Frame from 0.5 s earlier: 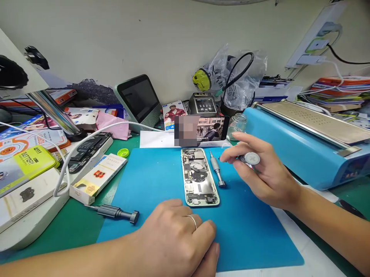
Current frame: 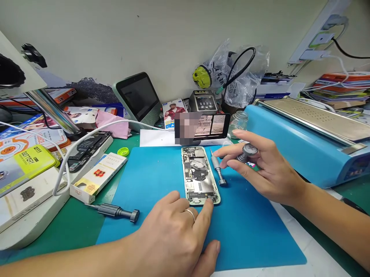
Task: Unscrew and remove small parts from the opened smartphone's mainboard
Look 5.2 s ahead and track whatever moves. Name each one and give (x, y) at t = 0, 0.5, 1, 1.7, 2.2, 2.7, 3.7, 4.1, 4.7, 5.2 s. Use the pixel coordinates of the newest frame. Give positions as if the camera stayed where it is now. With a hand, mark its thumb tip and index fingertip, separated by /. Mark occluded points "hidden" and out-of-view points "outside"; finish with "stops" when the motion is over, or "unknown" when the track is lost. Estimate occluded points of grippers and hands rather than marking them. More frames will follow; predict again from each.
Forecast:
silver precision screwdriver: (245, 155) (237, 159) (251, 159) (159, 165) (166, 180) (166, 180) (166, 180) (166, 180) (161, 177) (155, 186)
dark gray precision screwdriver with ringed grip: (217, 168) (217, 168) (217, 168) (217, 168) (214, 167) (233, 167) (233, 145) stops
left hand: (220, 235)/(214, 204) (221, 237)/(210, 198) (224, 239)/(211, 200) outside (229, 264)/(211, 252) (225, 257)/(213, 231) (213, 241)/(176, 190) (231, 255)/(205, 185) (189, 212)/(182, 188) (176, 215)/(174, 213)
right hand: (230, 162)/(232, 132) (229, 160)/(221, 160) (237, 160)/(235, 158) (160, 190)/(161, 194) (230, 169)/(216, 174) (230, 167)/(215, 164) (230, 150)/(250, 119) (230, 150)/(251, 121) (227, 151)/(250, 124) (228, 151)/(248, 125)

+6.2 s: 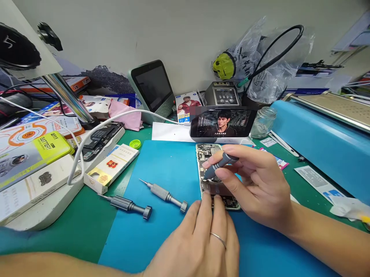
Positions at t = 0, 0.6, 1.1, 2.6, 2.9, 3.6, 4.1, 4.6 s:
dark gray precision screwdriver with ringed grip: (219, 165) (222, 176) (219, 175) stops
left hand: (214, 232)/(228, 207) (236, 250)/(228, 216) (258, 273)/(230, 213) (217, 234)/(227, 217) (216, 234)/(228, 218) (229, 234)/(231, 217) (229, 232)/(231, 220) (227, 235)/(227, 222)
right hand: (218, 171)/(221, 149) (221, 183)/(222, 159) (221, 183)/(220, 157) (217, 183)/(217, 156) (215, 183)/(216, 157) (225, 184)/(220, 159) (214, 186)/(212, 159) (213, 187)/(207, 164)

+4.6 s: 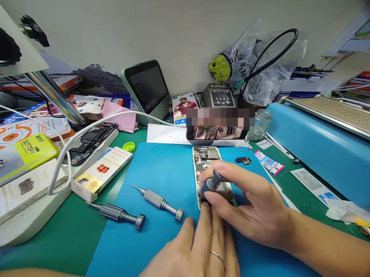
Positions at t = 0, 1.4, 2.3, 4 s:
dark gray precision screwdriver with ringed grip: (213, 182) (216, 178) (223, 185) (226, 187)
left hand: (224, 243)/(224, 229) (215, 242)/(226, 224) (210, 243)/(221, 227) (226, 234)/(213, 266)
right hand: (210, 193)/(203, 170) (214, 187)/(216, 157) (217, 192)/(232, 170) (216, 192)/(241, 169)

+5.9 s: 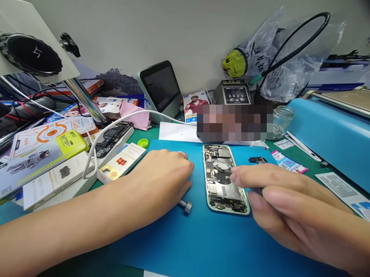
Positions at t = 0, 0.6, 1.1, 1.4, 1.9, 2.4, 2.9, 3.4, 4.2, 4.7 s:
dark gray precision screwdriver with ringed grip: hidden (236, 199) (229, 189) (229, 188) (230, 185) (229, 183) (234, 179) (229, 193) (229, 197) (232, 205)
small metal SIM card reader module: (212, 189) (212, 189) (212, 189) (214, 188) (214, 184) (213, 187) (198, 164) (196, 165) (198, 167) hidden
left hand: (186, 179)/(180, 181) (200, 186)/(195, 191) (203, 187)/(197, 197) (203, 186)/(198, 197) (211, 187)/(211, 187) (212, 192)/(212, 194) (198, 168)/(197, 165) (197, 168)/(196, 167) (195, 162)/(195, 165) (202, 172)/(202, 177)

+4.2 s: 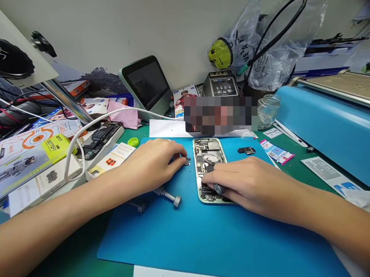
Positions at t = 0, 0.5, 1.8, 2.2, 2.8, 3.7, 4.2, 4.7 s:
dark gray precision screwdriver with ringed grip: (217, 188) (219, 195) (226, 194) (250, 165) (227, 165) hidden hidden hidden
left hand: (184, 156)/(185, 159) (190, 166)/(191, 170) (195, 173)/(192, 182) (193, 172)/(190, 182) (196, 173)/(193, 185) (193, 215)/(183, 216) (197, 207)/(201, 219) (179, 160)/(181, 156)
right hand: (220, 181)/(206, 188) (220, 188)/(204, 192) (222, 188)/(205, 193) (255, 148)/(248, 164) (224, 156)/(223, 169) unknown

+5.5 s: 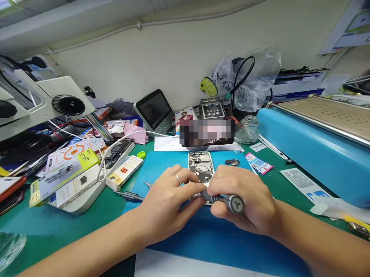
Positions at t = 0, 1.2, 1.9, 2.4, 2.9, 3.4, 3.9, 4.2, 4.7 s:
dark gray precision screwdriver with ringed grip: (221, 200) (185, 177) (183, 179) (180, 189) (188, 203) (188, 207) (189, 209) (190, 210) (244, 136)
left hand: (201, 193)/(206, 193) (176, 180)/(179, 173) (174, 180)/(179, 171) (179, 192)/(181, 187) (195, 213)/(183, 204) (192, 213)/(190, 203) (193, 218)/(188, 207) (189, 220)/(191, 205) (156, 192)/(164, 191)
right hand: (215, 210)/(209, 201) (194, 180)/(191, 174) (190, 184)/(191, 180) (186, 202)/(181, 181) (185, 214)/(178, 195) (189, 210)/(179, 208) (188, 214)/(177, 202) (186, 220)/(179, 204) (239, 136)/(230, 135)

